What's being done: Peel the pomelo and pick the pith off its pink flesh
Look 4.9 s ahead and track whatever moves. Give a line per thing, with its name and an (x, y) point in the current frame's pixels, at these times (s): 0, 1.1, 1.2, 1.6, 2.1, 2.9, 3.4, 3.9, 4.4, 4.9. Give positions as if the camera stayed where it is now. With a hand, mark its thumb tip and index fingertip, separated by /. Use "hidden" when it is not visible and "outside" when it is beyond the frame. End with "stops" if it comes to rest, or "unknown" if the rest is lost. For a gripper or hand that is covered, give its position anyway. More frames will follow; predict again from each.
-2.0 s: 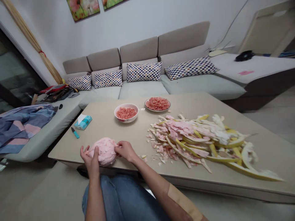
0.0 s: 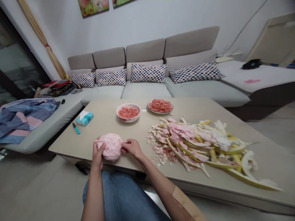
right hand: (122, 145)/(123, 146) (126, 145)/(124, 143) (122, 145)/(120, 143) (122, 144)/(121, 145) (122, 144)/(121, 145) (165, 128)/(161, 122) (121, 143)/(119, 141) (121, 143)/(120, 143) stops

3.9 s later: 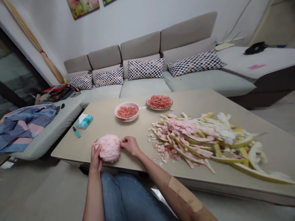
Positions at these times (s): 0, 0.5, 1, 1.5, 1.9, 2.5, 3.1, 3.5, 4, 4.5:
peeled pink pomelo: (109, 148) (109, 149) (109, 149) (108, 149) (107, 148) (108, 148) (108, 147) (108, 147) (110, 148) (117, 148)
right hand: (121, 144)/(120, 145) (121, 145)/(121, 146) (122, 147)/(122, 146) (121, 144)/(118, 146) (128, 139)/(125, 140) (158, 132)/(154, 129) (118, 153)/(116, 154) (119, 152)/(118, 154) (117, 153)/(115, 149) (121, 153)/(123, 146)

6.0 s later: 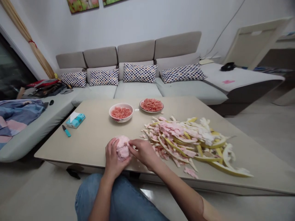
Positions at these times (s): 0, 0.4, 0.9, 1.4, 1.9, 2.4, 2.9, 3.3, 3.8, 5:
left hand: (127, 155)/(119, 140) (127, 154)/(120, 140) (126, 155)/(119, 141) (126, 154)/(119, 141) (126, 155)/(119, 142) (126, 155)/(119, 142) (126, 155)/(118, 142) (125, 155)/(119, 142) (121, 154)/(113, 141) (123, 155)/(117, 142)
right hand: (129, 146)/(128, 147) (131, 145)/(130, 147) (128, 145)/(127, 147) (131, 142)/(130, 144) (129, 146)/(128, 145) (132, 147)/(132, 148) (129, 146)/(131, 149) (133, 149)/(134, 154) (171, 135)/(167, 132) (131, 146)/(127, 145)

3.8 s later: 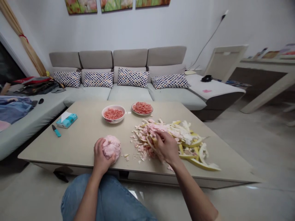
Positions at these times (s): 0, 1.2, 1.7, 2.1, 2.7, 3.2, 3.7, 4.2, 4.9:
right hand: (157, 135)/(154, 132) (122, 145)/(118, 144) (123, 142)/(124, 142) (122, 143)/(123, 142) (160, 132)/(156, 127) (121, 153)/(119, 148) (121, 150)/(120, 149) (121, 149)/(120, 150) (120, 146)/(121, 148)

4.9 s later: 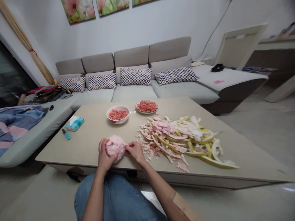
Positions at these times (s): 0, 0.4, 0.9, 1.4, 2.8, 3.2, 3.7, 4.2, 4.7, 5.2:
left hand: (115, 151)/(109, 140) (113, 151)/(108, 140) (113, 152)/(108, 141) (114, 152)/(107, 140) (114, 152)/(109, 140) (114, 152)/(108, 140) (114, 152)/(108, 140) (114, 152)/(107, 140) (115, 152)/(109, 140) (110, 144)/(107, 137)
right hand: (126, 146)/(126, 147) (128, 144)/(128, 146) (146, 134)/(143, 133) (148, 139)/(144, 134) (125, 144)/(123, 145) (125, 140)/(125, 142) (125, 137)/(124, 141) (142, 132)/(139, 131) (151, 133)/(147, 130) (122, 147)/(120, 143)

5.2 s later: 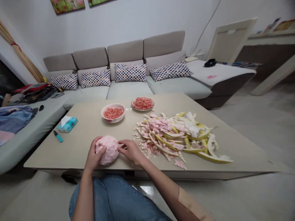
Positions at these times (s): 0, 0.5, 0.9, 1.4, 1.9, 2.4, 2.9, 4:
peeled pink pomelo: (107, 150) (108, 152) (108, 151) (108, 152) (106, 152) (106, 152) (103, 152) (100, 150)
left hand: (105, 146)/(101, 138) (106, 149)/(103, 139) (107, 149)/(103, 139) (107, 149)/(103, 140) (104, 149)/(101, 139) (104, 150)/(100, 140) (97, 149)/(94, 140) (94, 147)/(90, 141)
right hand: (118, 148)/(115, 144) (121, 146)/(117, 146) (119, 148)/(116, 148) (120, 147)/(119, 148) (119, 149)/(119, 151) (118, 148)/(117, 150) (117, 147)/(118, 148) (112, 151)/(109, 151)

